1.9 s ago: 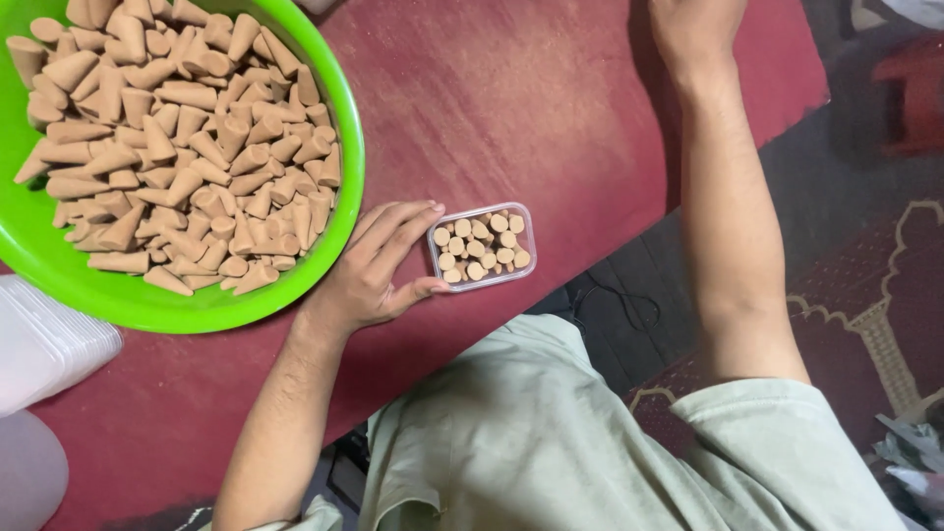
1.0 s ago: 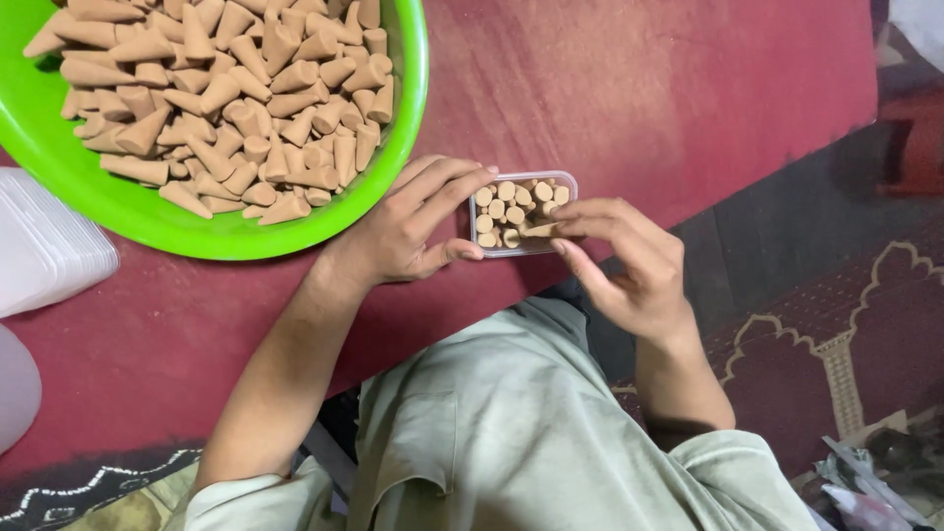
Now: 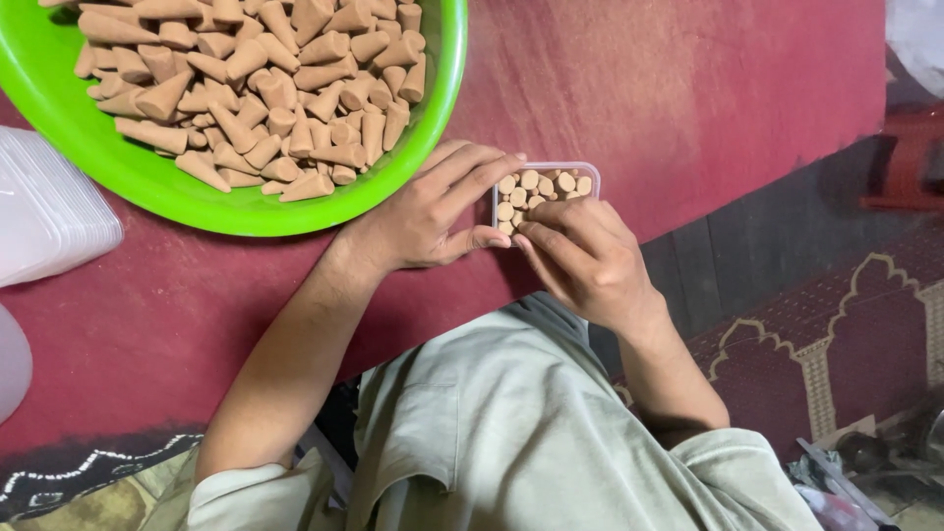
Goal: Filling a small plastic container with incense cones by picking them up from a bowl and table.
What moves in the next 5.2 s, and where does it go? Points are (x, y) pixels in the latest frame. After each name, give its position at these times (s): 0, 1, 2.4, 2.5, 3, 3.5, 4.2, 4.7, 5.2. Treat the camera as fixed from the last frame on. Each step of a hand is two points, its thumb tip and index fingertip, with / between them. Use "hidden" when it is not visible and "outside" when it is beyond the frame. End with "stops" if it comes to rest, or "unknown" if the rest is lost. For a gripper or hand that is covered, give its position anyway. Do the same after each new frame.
left hand: (515, 251)/(530, 157) (520, 248)/(536, 200) (519, 241)/(533, 181) (522, 249)/(534, 197) (529, 243)/(536, 215) (529, 243)/(534, 215) (529, 240)/(536, 216) (536, 246)/(545, 216) (530, 234)/(545, 219)
right hand: (522, 232)/(526, 232) (649, 167)/(647, 155) (548, 219)/(551, 212) (584, 206)/(582, 197) (541, 252)/(547, 233) (539, 252)/(540, 233) (538, 245)/(532, 233) (614, 227)/(605, 212) (736, 68)/(736, 58)

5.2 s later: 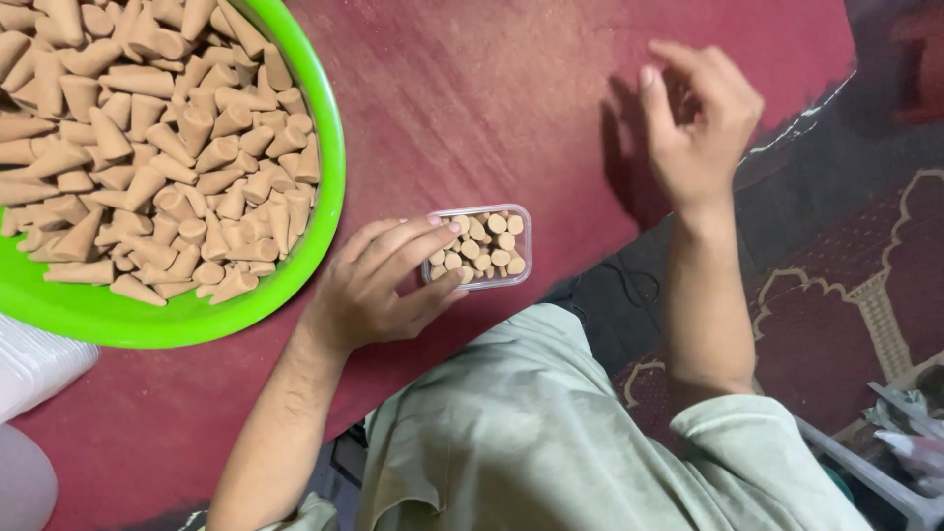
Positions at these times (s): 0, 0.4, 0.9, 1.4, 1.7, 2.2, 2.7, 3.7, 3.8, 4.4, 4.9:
tan incense cone: hidden hidden outside (500, 251) (468, 272) (460, 268) hidden hidden hidden hidden hidden
left hand: (462, 282)/(466, 270) (455, 281)/(456, 275) (459, 283)/(455, 276) (461, 286)/(457, 278) (461, 288)/(452, 278) (456, 287)/(447, 277) (457, 286)/(451, 277) (469, 278)/(461, 265) (470, 279)/(462, 265) (470, 291)/(463, 276) (469, 292)/(457, 280)
right hand: (650, 61)/(649, 49) outside/(733, 10) outside (515, 254)/(509, 239) (476, 277)/(472, 270) (472, 262)/(468, 275) (484, 265)/(478, 256) (489, 264)/(480, 242) (491, 266)/(480, 245) (501, 289)/(495, 270) (490, 300)/(483, 272)

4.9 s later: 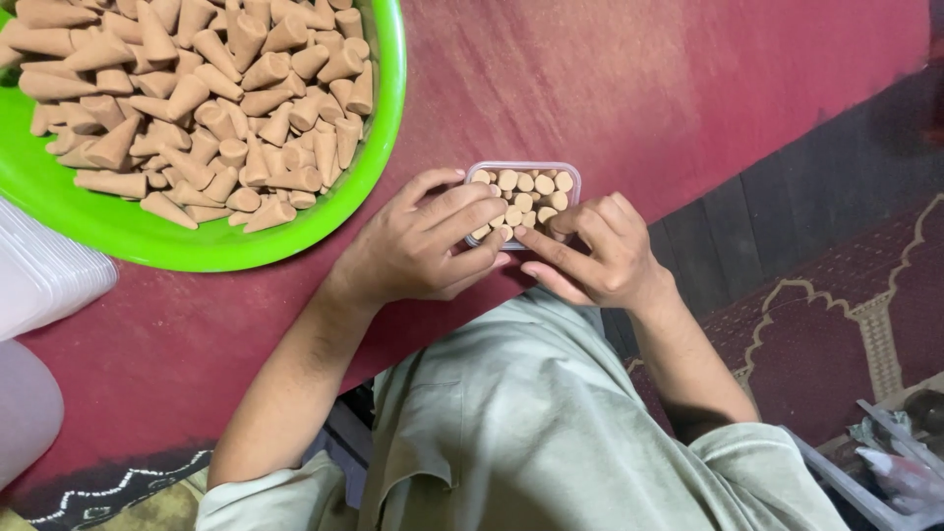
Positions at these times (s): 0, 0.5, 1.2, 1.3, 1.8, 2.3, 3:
tan incense cone: hidden hidden hidden hidden hidden outside (547, 207)
left hand: (511, 250)/(499, 236) (510, 265)/(491, 225) (516, 261)/(525, 207) (518, 258)/(527, 209) (502, 243)/(511, 193) (518, 252)/(527, 204) (523, 239)/(511, 195)
right hand: (528, 262)/(523, 233) (516, 264)/(507, 237) (641, 138)/(643, 113) (667, 111)/(676, 83) outside (700, 24)/(706, 28) (553, 219)/(560, 206)

